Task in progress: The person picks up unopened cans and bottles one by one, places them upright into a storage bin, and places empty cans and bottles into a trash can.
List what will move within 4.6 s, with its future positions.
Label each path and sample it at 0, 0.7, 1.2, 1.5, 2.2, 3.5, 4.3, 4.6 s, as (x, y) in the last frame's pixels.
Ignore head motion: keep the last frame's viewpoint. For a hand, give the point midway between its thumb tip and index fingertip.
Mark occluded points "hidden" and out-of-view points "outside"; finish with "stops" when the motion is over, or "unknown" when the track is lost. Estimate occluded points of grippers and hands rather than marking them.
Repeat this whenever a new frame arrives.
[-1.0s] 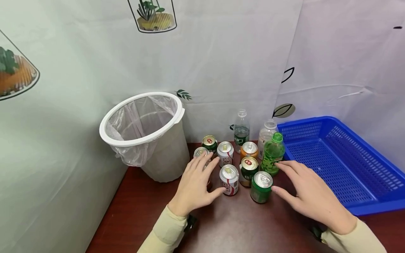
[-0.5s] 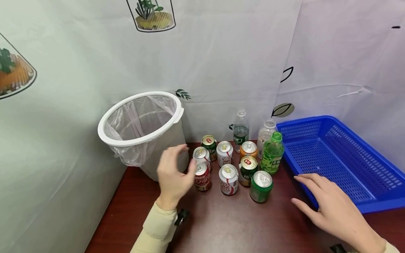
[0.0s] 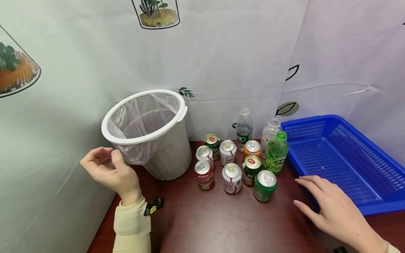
white trash can with plastic liner: (153, 134) (153, 135) (154, 134) (152, 137) (152, 144) (153, 147) stops
green plastic tea bottle: (277, 153) (277, 153) (277, 153) (277, 153) (277, 153) (276, 152) (279, 150) (289, 141)
left hand: (104, 152) (99, 126) (111, 123) (108, 126) (104, 140) stops
right hand: (295, 194) (279, 185) (267, 182) (265, 184) (264, 182) (280, 143) (285, 143) (299, 133)

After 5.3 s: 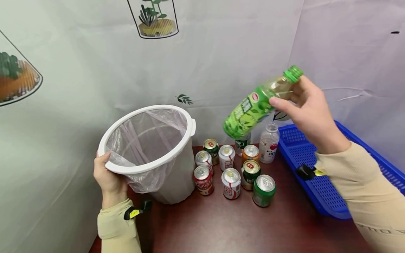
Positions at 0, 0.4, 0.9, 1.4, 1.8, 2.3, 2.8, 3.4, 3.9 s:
green plastic tea bottle: (259, 104) (212, 101) (173, 117) (157, 127) (160, 132) (160, 134) (172, 147) (172, 147) hidden
right hand: (273, 89) (225, 85) (180, 106) (155, 118) (152, 124) (153, 128) (150, 131) (155, 124) (205, 124)

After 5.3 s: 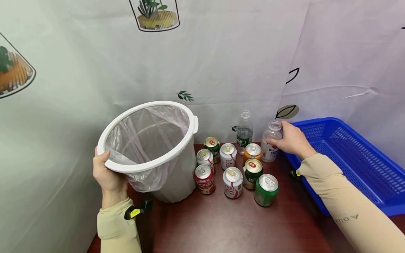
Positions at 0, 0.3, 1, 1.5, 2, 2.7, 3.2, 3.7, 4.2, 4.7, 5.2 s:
clear bottle with white label: (271, 142) (271, 141) (271, 141) (271, 141) (272, 140) (275, 115) (263, 99) (226, 91) (190, 110) (164, 127) (160, 135)
right hand: (272, 131) (271, 132) (272, 134) (272, 134) (272, 133) (280, 107) (269, 91) (233, 84) (196, 102) (167, 118) (158, 129)

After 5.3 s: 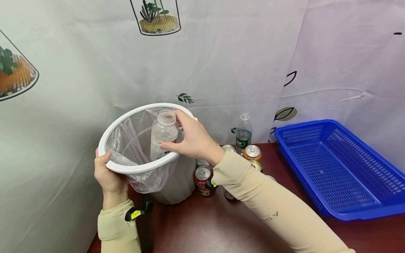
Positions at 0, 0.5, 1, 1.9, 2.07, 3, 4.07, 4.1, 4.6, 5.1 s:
clear water bottle with dark green label: (244, 134) (244, 134) (244, 134) (244, 134) (244, 134) (244, 134) (242, 136) (242, 136) (242, 134) (236, 124)
right hand: (160, 131) (159, 129) (160, 129) (172, 125) (179, 123) (238, 113) (243, 127) (243, 127) (244, 125) (242, 115)

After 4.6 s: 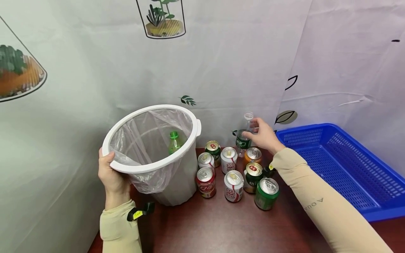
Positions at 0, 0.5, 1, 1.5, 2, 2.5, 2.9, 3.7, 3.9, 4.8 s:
clear water bottle with dark green label: (245, 136) (241, 125) (234, 115) (228, 102) (211, 99) (181, 126) (166, 131) (156, 138) (156, 138) (152, 145)
right hand: (245, 127) (244, 117) (241, 105) (240, 94) (224, 91) (186, 117) (161, 124) (150, 134) (150, 134) (152, 143)

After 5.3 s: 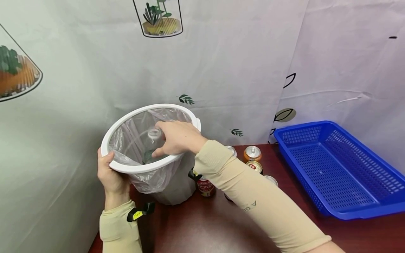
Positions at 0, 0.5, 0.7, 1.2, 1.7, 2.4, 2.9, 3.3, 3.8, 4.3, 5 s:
white trash can with plastic liner: (155, 154) (155, 154) (154, 153) (154, 154) (154, 154) (155, 153) (154, 152) (152, 152) (143, 151) stops
clear water bottle with dark green label: (152, 148) (160, 154) (160, 154) (160, 154) (160, 154) (160, 154) (160, 154) (160, 154) (160, 154) hidden hidden
blue plastic basket: (336, 167) (336, 167) (336, 167) (336, 167) (336, 167) (336, 167) (336, 167) (328, 168) (319, 169) stops
right hand: (150, 143) (149, 141) (147, 138) (150, 130) (195, 127) (298, 138) (365, 152) unknown

